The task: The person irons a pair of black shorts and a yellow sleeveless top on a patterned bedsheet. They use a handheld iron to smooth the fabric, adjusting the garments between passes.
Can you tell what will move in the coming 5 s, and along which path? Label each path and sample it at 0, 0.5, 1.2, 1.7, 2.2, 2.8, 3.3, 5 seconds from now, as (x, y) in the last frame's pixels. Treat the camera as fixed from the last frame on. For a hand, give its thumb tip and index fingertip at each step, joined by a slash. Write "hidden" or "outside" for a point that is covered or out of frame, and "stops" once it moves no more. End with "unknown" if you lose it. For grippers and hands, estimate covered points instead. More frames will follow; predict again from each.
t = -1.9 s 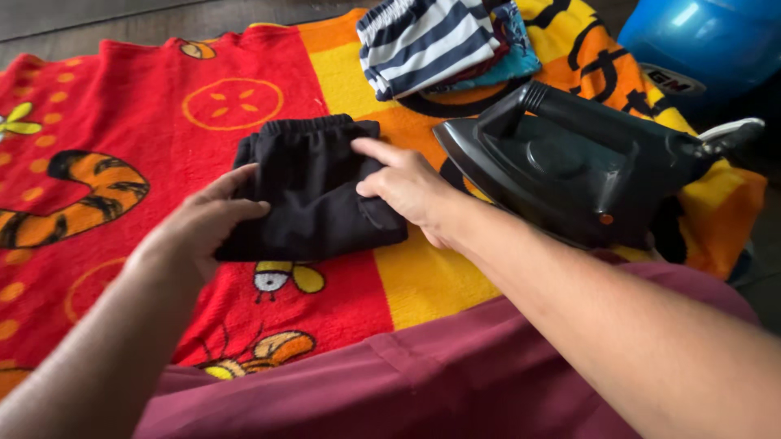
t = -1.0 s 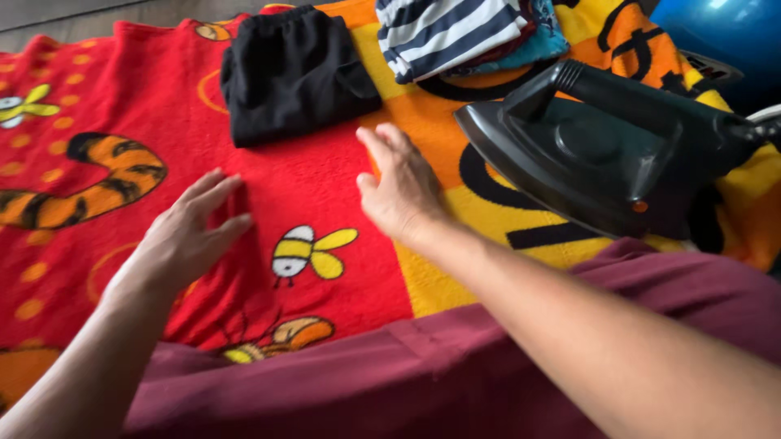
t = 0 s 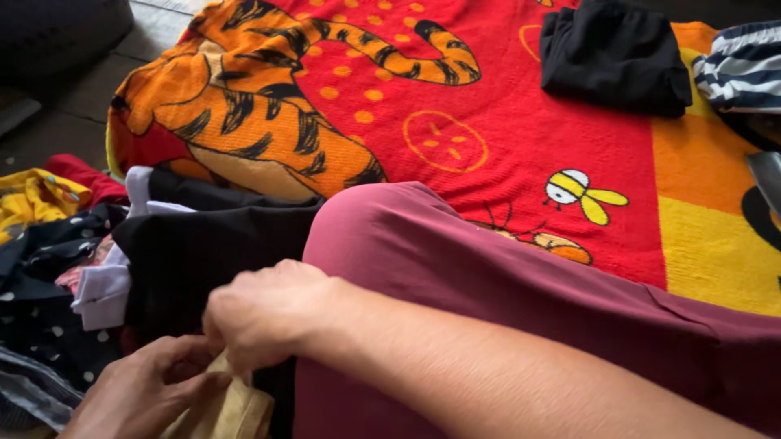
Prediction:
yellow sleeveless top: (226, 409) outside (200, 200) hidden hidden (440, 190) (451, 189) (551, 106)
yellow shorts: (232, 412) outside (186, 214) (382, 204) (443, 169) (290, 112) (290, 112) hidden
left hand: (216, 377)/(202, 353) (137, 430)/(140, 426) (213, 213)/(139, 120) (296, 184)/(274, 151) (363, 115)/(355, 79) (290, 128)/(241, 107) (441, 169)/(434, 152) (461, 124)/(443, 91)
right hand: (237, 379)/(220, 352) (161, 425)/(170, 411) (200, 66)/(166, 61) (451, 167)/(454, 162) (540, 157)/(549, 140) (520, 194)/(521, 185) (563, 192)/(560, 163) (713, 60)/(706, 46)

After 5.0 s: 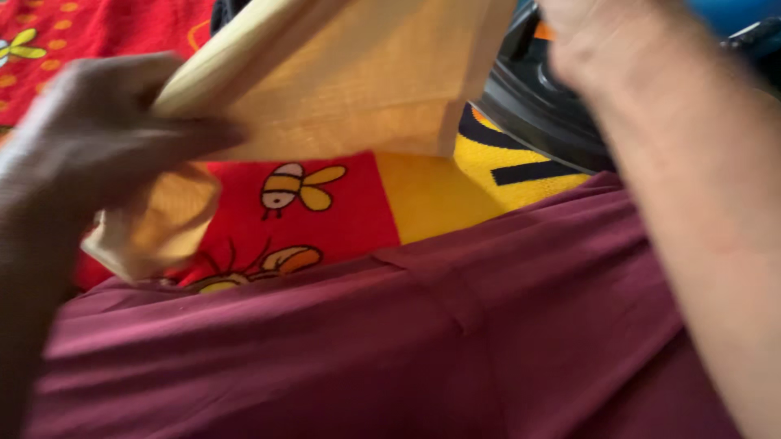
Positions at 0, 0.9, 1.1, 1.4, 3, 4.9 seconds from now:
yellow sleeveless top: (336, 91) (315, 148) (314, 168) (315, 176) (315, 187) (308, 185)
black clothes iron: (549, 110) (549, 110) (549, 110) (549, 110) (440, 83) (456, 97)
left hand: (242, 141)/(220, 110) (111, 230)/(139, 213) (139, 263)/(159, 233) (132, 163)/(120, 157) (148, 189)/(129, 157) (141, 198)/(109, 164)
right hand: (435, 7)/outside (494, 208)/(491, 212) (492, 220)/(498, 236) (460, 149)/(475, 146) (475, 7)/(481, 31) (447, 47)/(455, 24)

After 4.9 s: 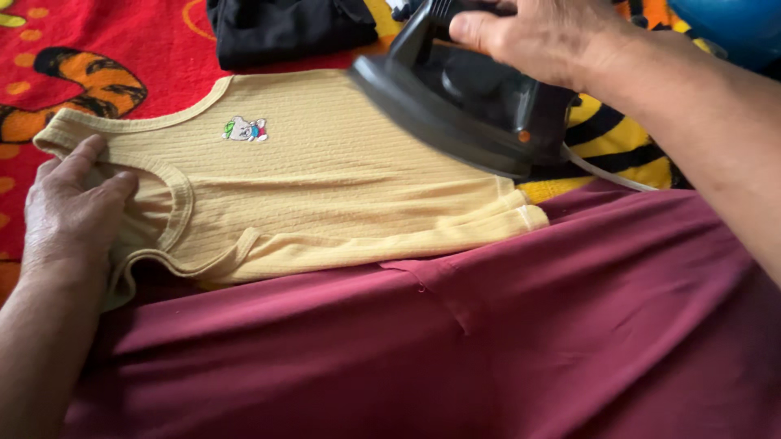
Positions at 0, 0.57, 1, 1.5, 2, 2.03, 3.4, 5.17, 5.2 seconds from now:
yellow sleeveless top: (305, 177) (291, 208) (286, 214) (290, 227) (305, 176) (305, 176) (321, 174) (310, 112) (310, 112)
black clothes iron: (470, 91) (345, 148) (306, 143) (230, 154) (443, 105) (442, 108) (572, 73) (581, 45) (581, 45)
left hand: (127, 183)/(93, 145) (132, 182)/(93, 136) (132, 180)/(95, 137) (123, 185)/(101, 147) (128, 181)/(101, 141) (132, 180)/(102, 137) (134, 138)/(128, 127) (299, 167)/(291, 197) (292, 166)/(286, 193)
right hand: (458, 39)/(467, 15) (305, 106)/(303, 68) (259, 92)/(260, 54) (167, 76)/(181, 48) (417, 55)/(429, 22) (417, 55)/(429, 22) (469, 18)/(475, 29) (440, 175)/(441, 187) (444, 144)/(439, 155)

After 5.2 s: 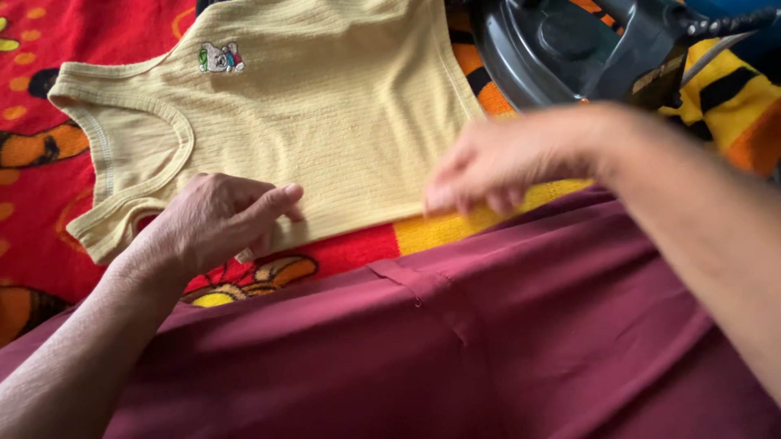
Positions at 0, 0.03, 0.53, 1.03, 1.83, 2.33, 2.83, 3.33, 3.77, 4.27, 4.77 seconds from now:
yellow sleeveless top: (299, 128) (299, 128) (296, 136) (292, 143) (233, 137) (353, 69) (270, 139) (284, 143) (217, 136) (196, 138) (209, 123)
black clothes iron: (574, 49) (574, 49) (561, 67) (437, 81) (318, 170) (175, 204) (402, 144) (238, 200) (300, 182) (275, 188) (275, 204)
left hand: (291, 186)/(286, 213) (284, 185)/(281, 210) (124, 206)/(95, 203) (118, 221)/(75, 198) (60, 214)/(4, 213) (29, 255)/outside (82, 228)/(24, 217) (68, 244)/(15, 219) (74, 238)/(16, 218) (41, 242)/(10, 218) (60, 243)/(50, 221)
right hand: (433, 189)/(436, 199) (435, 158)/(432, 167) outside/(573, 11) (445, 12)/(448, 31) (281, 135)/(241, 92) (109, 178)/(73, 129) (380, 96)/(354, 55) (179, 167)/(144, 113) (258, 146)/(219, 89) (226, 158)/(181, 101) (225, 145)/(205, 103)

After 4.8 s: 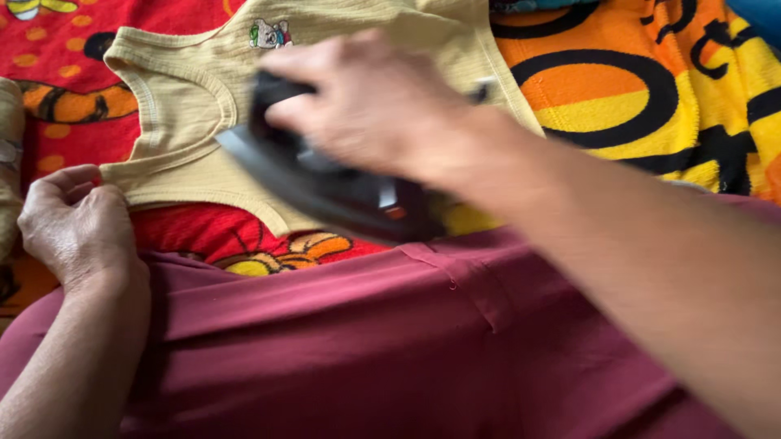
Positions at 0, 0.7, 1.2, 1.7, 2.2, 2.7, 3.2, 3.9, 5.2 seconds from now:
yellow sleeveless top: (250, 98) (344, 113) (344, 113) (344, 113) (344, 96) (362, 164) (357, 164) (342, 168) (323, 214)
black clothes iron: (332, 168) (388, 113) (474, 98) (559, 83) (643, 68) (643, 68) (628, 76) (591, 77) (282, 133)
left hand: (100, 200)/(92, 177) (303, 197)/(319, 169) (297, 198)/(309, 170) (292, 251)/(321, 191) (269, 200)/(273, 194) (272, 185)/(276, 211) (198, 128)/(191, 127) (188, 157)/(148, 111) (130, 152)/(97, 108)
right hand: (281, 111)/(264, 70) (345, 32)/(344, 1) unknown

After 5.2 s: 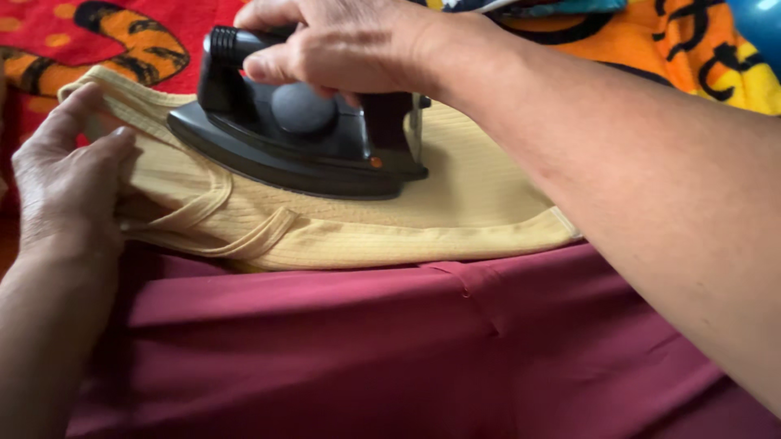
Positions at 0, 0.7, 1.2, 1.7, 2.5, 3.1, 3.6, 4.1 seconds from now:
yellow sleeveless top: (330, 207) (309, 196) (347, 160) (319, 150) (316, 198) (357, 202) (340, 167) (340, 167)
black clothes iron: (303, 122) (304, 120) (507, 101) (444, 172) (388, 142) (219, 127) (439, 108) (496, 152)
left hand: (131, 129)/(96, 79) (122, 140)/(103, 126) (157, 138)/(157, 131) (184, 181)/(136, 121) (178, 183)/(138, 131) (146, 183)/(100, 160) (133, 148)/(112, 123) (282, 172)/(276, 131)
right hand: (248, 71)/(239, 24) (248, 48)/(254, 11) (503, 36)/(505, 23) (438, 147)/(402, 95) (354, 88)/(340, 48) (143, 64)/(172, 47) (415, 23)/(431, 7) (498, 120)/(466, 68)

